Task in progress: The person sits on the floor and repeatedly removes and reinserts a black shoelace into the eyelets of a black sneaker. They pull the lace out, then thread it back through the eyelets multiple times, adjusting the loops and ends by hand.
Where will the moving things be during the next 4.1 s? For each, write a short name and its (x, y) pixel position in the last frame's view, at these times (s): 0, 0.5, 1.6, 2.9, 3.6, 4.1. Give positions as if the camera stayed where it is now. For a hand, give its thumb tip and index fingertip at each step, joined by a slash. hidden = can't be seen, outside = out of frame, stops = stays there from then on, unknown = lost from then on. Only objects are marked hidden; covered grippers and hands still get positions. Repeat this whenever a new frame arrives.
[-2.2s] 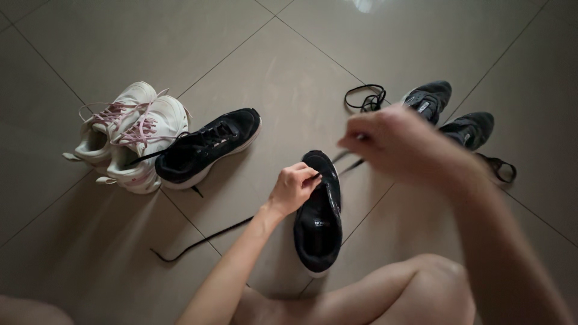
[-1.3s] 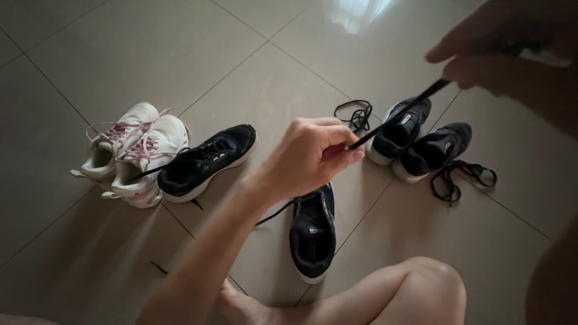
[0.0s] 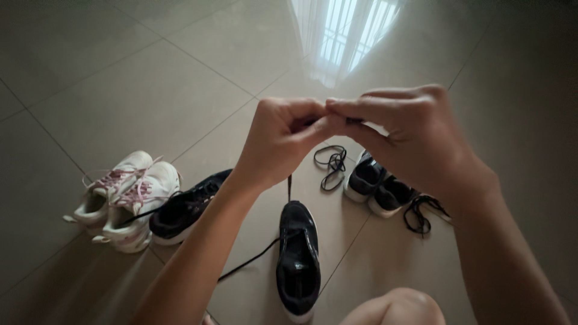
black shoelace: (290, 182) (285, 179) (312, 126) (310, 133) (312, 140) (311, 147)
left hand: (339, 121)/(341, 120) (331, 116)/(333, 119) (343, 133)/(344, 131) (345, 137)/(345, 137) (347, 139)/(348, 139) (344, 148)/(346, 148)
right hand: (337, 121)/(331, 107) (346, 127)/(352, 126) (365, 127)/(369, 125) (350, 132)/(356, 129) (375, 136)/(376, 128) (347, 146)/(358, 146)

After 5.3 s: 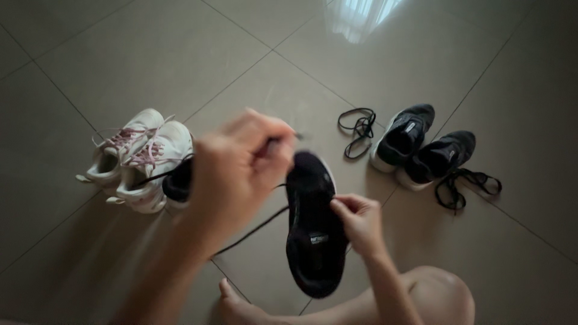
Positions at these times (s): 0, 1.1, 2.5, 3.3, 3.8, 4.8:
black sneaker with white sole: (314, 226) (325, 159) (313, 128) (310, 173) (302, 193) (301, 209)
black shoelace: (275, 188) (361, 209) hidden (260, 161) (281, 180) (265, 202)
left hand: (286, 138)/(285, 138) (346, 212)/(334, 210) (347, 206)/(315, 220) (331, 209)/(322, 209) (306, 204)/(303, 203) (306, 206)/(307, 204)
right hand: (334, 204)/(333, 200) (395, 209)/(380, 196) (374, 215)/(367, 201) (346, 224)/(342, 206) (313, 215)/(311, 208) (314, 212)/(312, 207)

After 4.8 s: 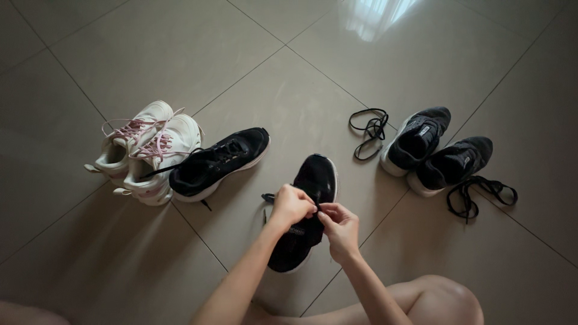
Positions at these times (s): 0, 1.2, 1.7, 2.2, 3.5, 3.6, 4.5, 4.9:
black sneaker with white sole: (307, 208) (297, 219) (295, 220) (292, 223) (294, 223) (294, 218) (292, 220) (290, 221)
left hand: (313, 205)/(313, 203) (315, 209)/(308, 199) (311, 208)/(302, 195) (314, 209)/(312, 195) (312, 208)/(304, 195) stops

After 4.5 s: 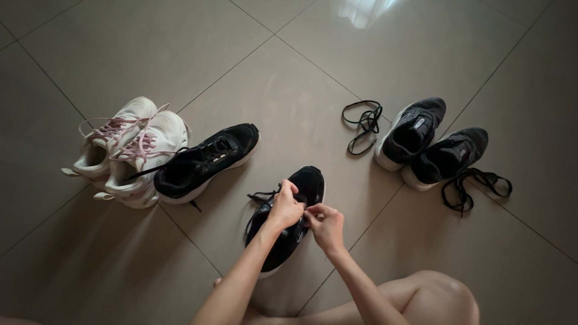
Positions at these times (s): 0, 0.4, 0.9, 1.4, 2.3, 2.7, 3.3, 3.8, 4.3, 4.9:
black sneaker with white sole: (285, 221) (284, 222) (285, 224) (283, 222) (277, 234) (277, 234) (277, 234) (288, 224) (302, 212) (289, 231)
black shoelace: (266, 198) (265, 200) (267, 200) (267, 200) (284, 193) (289, 194) (277, 190) (279, 206) (271, 201) (268, 196)
left hand: (299, 203)/(292, 191) (298, 204)/(295, 191) (299, 206)/(296, 193) (301, 209)/(297, 191) (301, 197)/(300, 191) (304, 197)/(306, 195) (300, 192)/(302, 190) (294, 201)/(292, 200) (302, 232)/(298, 230) (317, 271)/(311, 267)
right hand: (306, 212)/(307, 212) (308, 210)/(308, 210) (310, 217)/(311, 211) (307, 216)/(312, 210) (316, 204)/(307, 195) (309, 204)/(311, 194) (310, 199)/(315, 198) (303, 217)/(305, 214) (340, 233)/(333, 221) (346, 248)/(333, 228)

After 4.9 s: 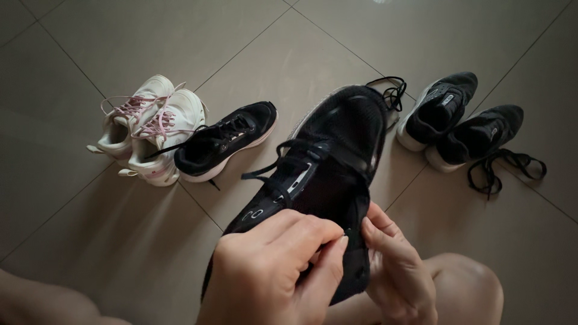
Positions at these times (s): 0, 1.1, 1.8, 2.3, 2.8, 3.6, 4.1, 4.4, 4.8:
black sneaker with white sole: (312, 194) (314, 208) (328, 205) stops
black shoelace: (287, 162) (274, 199) (289, 194) (289, 190) (287, 190) (286, 193) stops
left hand: (338, 238)/(333, 234) (318, 193)/(315, 195) (338, 186)/(336, 186) (337, 186)/(337, 186) (338, 187)/(337, 184) (337, 184)/(333, 185) (333, 186)/(331, 184) (335, 191)/(332, 185) (334, 193)/(333, 185)
right hand: (366, 220)/(353, 200) (324, 202)/(321, 195) (345, 189)/(342, 189) (345, 189)/(344, 188) (347, 191)/(342, 188) (338, 189)/(339, 185) stops

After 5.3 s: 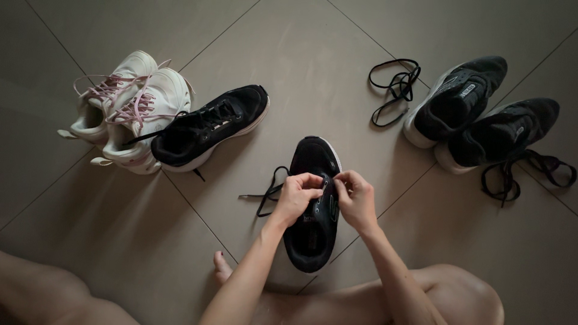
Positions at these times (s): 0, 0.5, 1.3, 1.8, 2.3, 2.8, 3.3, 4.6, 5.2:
black sneaker with white sole: (312, 206) (314, 206) (324, 195) (327, 197) (311, 184) (307, 190) (305, 196) (302, 176) (322, 167)
black shoelace: (274, 191) (274, 192) (292, 176) (286, 185) (281, 186) (275, 183) (277, 180) (280, 151) (307, 133)
left hand: (321, 191)/(325, 184) (323, 189)/(324, 183) (325, 206)/(329, 197) (334, 208)/(337, 198) (324, 196)/(330, 190) (317, 183)/(319, 177) (316, 183)/(314, 180) (321, 183)/(318, 184) (348, 182)/(344, 176)
right hand: (338, 179)/(337, 179) (331, 183)/(329, 179) (352, 191)/(353, 188) (355, 198)/(358, 192) (333, 205)/(337, 187) (332, 188)/(330, 180) (327, 185)/(327, 181) (342, 184)/(330, 184) (369, 190)/(359, 187)

